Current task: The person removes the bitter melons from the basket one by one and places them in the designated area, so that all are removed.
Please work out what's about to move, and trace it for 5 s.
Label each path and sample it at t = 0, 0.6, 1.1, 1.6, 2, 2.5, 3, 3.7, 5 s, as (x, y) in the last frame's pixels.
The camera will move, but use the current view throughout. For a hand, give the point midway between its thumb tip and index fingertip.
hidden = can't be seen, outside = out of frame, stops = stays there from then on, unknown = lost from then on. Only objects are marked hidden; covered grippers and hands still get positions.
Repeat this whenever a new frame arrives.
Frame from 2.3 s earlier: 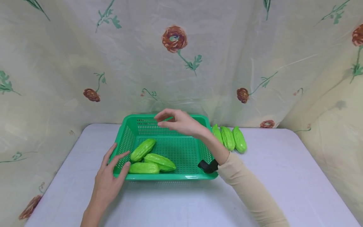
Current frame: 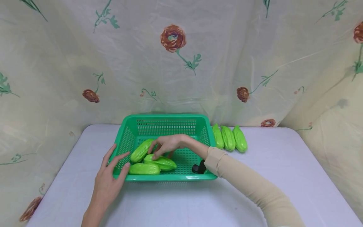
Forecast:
green bitter melon: (161, 163) (161, 161) (159, 154) (160, 143) (169, 136) (189, 129) (211, 124) (245, 127) (252, 137)
right hand: (157, 153) (157, 152) (157, 144) (159, 133) (168, 126) (188, 118) (211, 113) (245, 117) (253, 128)

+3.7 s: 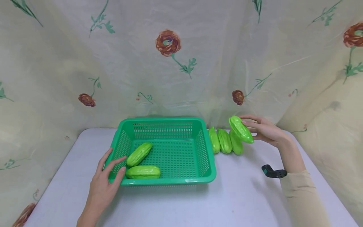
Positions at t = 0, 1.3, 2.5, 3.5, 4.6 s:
green bitter melon: (241, 129) (248, 139) stops
right hand: (241, 120) (249, 131) (249, 131) (229, 121) (178, 124)

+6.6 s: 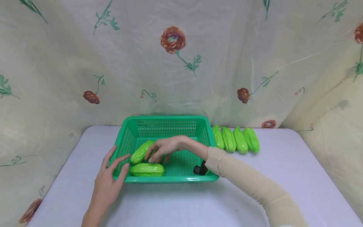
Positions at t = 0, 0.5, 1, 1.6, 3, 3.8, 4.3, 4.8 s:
green bitter melon: (147, 170) (147, 170) (147, 170) (148, 168) (150, 151) (167, 134) (189, 127) (212, 123)
right hand: (154, 157) (150, 160) (151, 162) (151, 159) (154, 142) (172, 124) (195, 118) (217, 115)

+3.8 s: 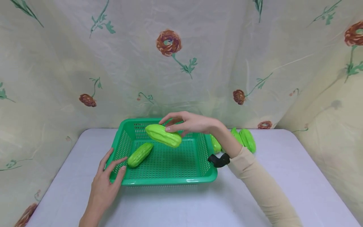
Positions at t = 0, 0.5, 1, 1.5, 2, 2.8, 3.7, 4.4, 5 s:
green bitter melon: (163, 136) (186, 129) (209, 124) (232, 121) (251, 125) (260, 136) (259, 140) stops
right hand: (169, 126) (191, 120) (213, 117) (237, 116) (256, 120) (262, 131) (263, 133) (262, 133) (259, 123)

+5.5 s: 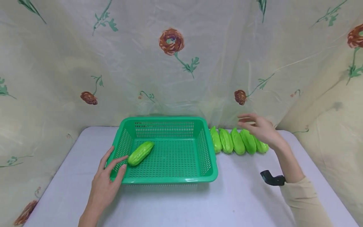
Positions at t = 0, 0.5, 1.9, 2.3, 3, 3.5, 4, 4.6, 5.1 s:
right hand: (238, 119) (212, 120) (151, 134) (146, 134) (149, 141) (151, 146) (151, 149) (152, 150) (153, 144)

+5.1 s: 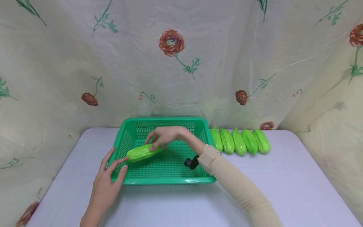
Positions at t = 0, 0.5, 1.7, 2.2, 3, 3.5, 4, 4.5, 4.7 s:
green bitter melon: (144, 152) (146, 140) (197, 118) (218, 118) (254, 121) (269, 128) (274, 137) (272, 141) (272, 141)
right hand: (154, 145) (158, 135) (208, 117) (228, 117) (260, 121) (273, 130) (276, 138) (276, 141) (276, 141)

